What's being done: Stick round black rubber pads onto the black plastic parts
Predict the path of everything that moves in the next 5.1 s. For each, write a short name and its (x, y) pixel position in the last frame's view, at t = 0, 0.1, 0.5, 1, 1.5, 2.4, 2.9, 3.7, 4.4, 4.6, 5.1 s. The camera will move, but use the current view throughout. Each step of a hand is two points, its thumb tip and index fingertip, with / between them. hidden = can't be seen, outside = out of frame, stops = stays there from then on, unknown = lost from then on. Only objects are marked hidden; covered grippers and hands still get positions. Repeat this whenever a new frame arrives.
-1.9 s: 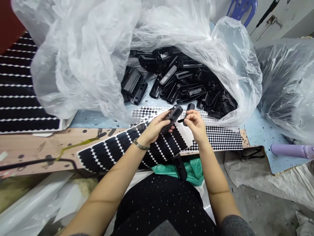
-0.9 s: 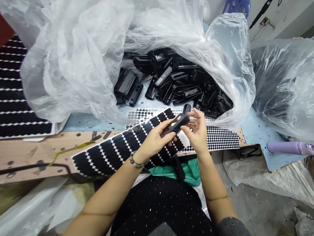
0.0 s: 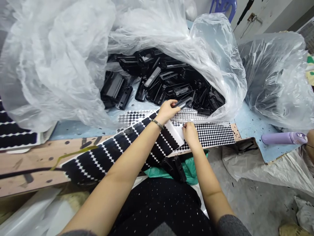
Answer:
black plastic part: (182, 103) (182, 100) (182, 124) (168, 122) (163, 122) (147, 119) (152, 125) (152, 127) (160, 135) (181, 141) hidden
left hand: (180, 108)/(178, 102) (177, 105)/(176, 103) (183, 136)/(182, 129) (174, 131)/(168, 122) (168, 131)/(162, 122) (156, 126)/(150, 111) (163, 130)/(152, 120) (165, 131)/(152, 122) (169, 137)/(157, 128) (166, 150)/(163, 136) (168, 157)/(172, 154)
right hand: (182, 128)/(182, 128) (183, 128)/(184, 128) (186, 120)/(188, 119) (171, 125)/(171, 127) (166, 124)/(174, 119) (172, 117)/(176, 121) (169, 121)/(173, 127) (173, 123)/(185, 111) (177, 129)/(174, 121) (194, 141)/(192, 135) (189, 164)/(187, 155)

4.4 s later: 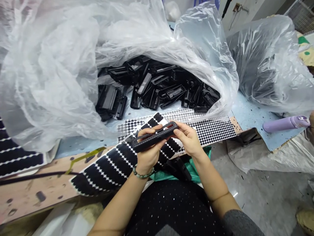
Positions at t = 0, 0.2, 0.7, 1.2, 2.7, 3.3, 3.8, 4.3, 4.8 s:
black plastic part: (155, 137) (178, 139) hidden hidden hidden hidden hidden hidden hidden
black plastic part: hidden hidden hidden (157, 94) (144, 129) (151, 119) (155, 134) (157, 134) (164, 137)
left hand: (166, 138)/(153, 130) (166, 151)/(161, 138) (170, 158)/(174, 154) (170, 104)/(171, 101) (144, 128)/(146, 124) (150, 118)/(151, 115) (154, 131)/(159, 127) (162, 139)/(163, 130) (167, 142)/(167, 133)
right hand: (172, 129)/(169, 122) (192, 139)/(190, 133) (192, 162)/(189, 154) (187, 138)/(183, 135) (161, 123)/(163, 121) (163, 123)/(162, 126) (162, 124)/(168, 127) (164, 128)/(166, 130) (167, 132)/(166, 122)

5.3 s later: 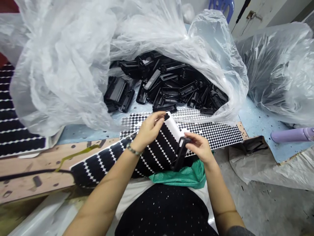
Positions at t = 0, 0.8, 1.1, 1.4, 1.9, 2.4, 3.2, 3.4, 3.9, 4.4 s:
black plastic part: (165, 108) (160, 125) (163, 127) (162, 127) (143, 124) (155, 121) (151, 131) (147, 133) (150, 136) (150, 136)
left hand: (164, 120)/(168, 114) (160, 125)/(161, 123) (163, 130)/(164, 126) (162, 131)/(164, 126) (144, 125)/(145, 123) (157, 119)/(157, 118) (159, 139)/(157, 125) (157, 138)/(148, 126) (163, 140)/(151, 131) (164, 140)/(152, 131)
right hand: (182, 145)/(180, 135) (179, 127)/(181, 127) (168, 129)/(170, 131) (166, 129)/(167, 132) (163, 122)/(168, 113) (168, 118)/(167, 118) (178, 121)/(181, 124) (175, 125)/(179, 129) (169, 130)/(173, 135) (170, 130)/(173, 135)

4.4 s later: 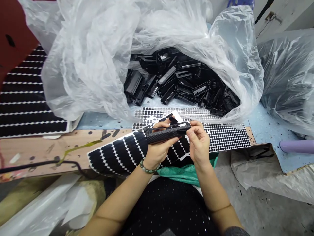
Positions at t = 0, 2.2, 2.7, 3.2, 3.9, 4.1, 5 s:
black plastic part: hidden hidden hidden hidden hidden (156, 91) (172, 141)
sheet of oblong black pads: (136, 152) (136, 152) (136, 152) (136, 152) (149, 149) (148, 148) (137, 150)
left hand: (179, 137)/(168, 127) (150, 138)/(167, 126) (152, 138)/(170, 126) (155, 139)/(173, 128) (177, 103)/(176, 99) (173, 99)/(171, 97) (184, 144)/(173, 136)

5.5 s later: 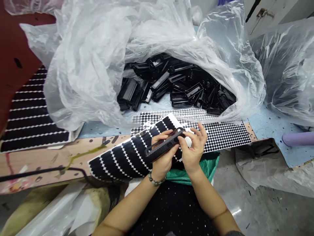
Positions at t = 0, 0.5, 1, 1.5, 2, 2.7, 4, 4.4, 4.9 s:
black plastic part: (165, 145) (176, 142) (176, 147) (173, 143) (177, 138) (184, 146) hidden hidden hidden
black plastic part: hidden hidden hidden hidden (182, 105) (182, 105) (182, 105) (187, 98) (173, 125)
sheet of oblong black pads: (134, 155) (134, 155) (134, 155) (134, 155) (134, 155) (134, 155) (146, 146) (152, 147) (145, 145)
left hand: (178, 143)/(166, 138) (173, 152)/(175, 136) (179, 147)/(177, 141) (176, 142)/(175, 138) (177, 142)/(178, 134) (177, 143)/(178, 138) (170, 108)/(169, 108) (180, 103)/(181, 103) (172, 126)/(170, 128)
right hand: (179, 137)/(182, 134) (179, 140)/(184, 130) (195, 130)/(190, 127) (194, 134)/(194, 135) (181, 140)/(183, 142) (191, 142)/(191, 133) (181, 139)/(183, 134) (183, 138)/(188, 131) (184, 116)/(182, 111)

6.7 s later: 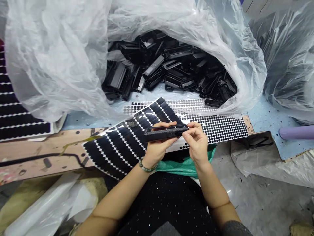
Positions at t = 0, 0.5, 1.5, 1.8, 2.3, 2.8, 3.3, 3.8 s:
black plastic part: (166, 133) (164, 135) (173, 132) (177, 128) (178, 129) (192, 148) hidden hidden
black plastic part: hidden hidden hidden hidden hidden hidden (178, 88) (175, 120)
left hand: (178, 138)/(168, 127) (178, 138)/(165, 129) (174, 133)/(173, 128) (177, 134)/(177, 126) (177, 135)/(177, 127) (175, 110)/(178, 107) (185, 95)/(188, 94) (175, 118)/(177, 116)
right hand: (181, 132)/(182, 135) (177, 134)/(188, 118) (189, 129)/(192, 129) (182, 130)/(183, 132) (180, 129)/(186, 126) (189, 147)/(188, 136) (199, 137)/(197, 137) (194, 133)/(196, 134)

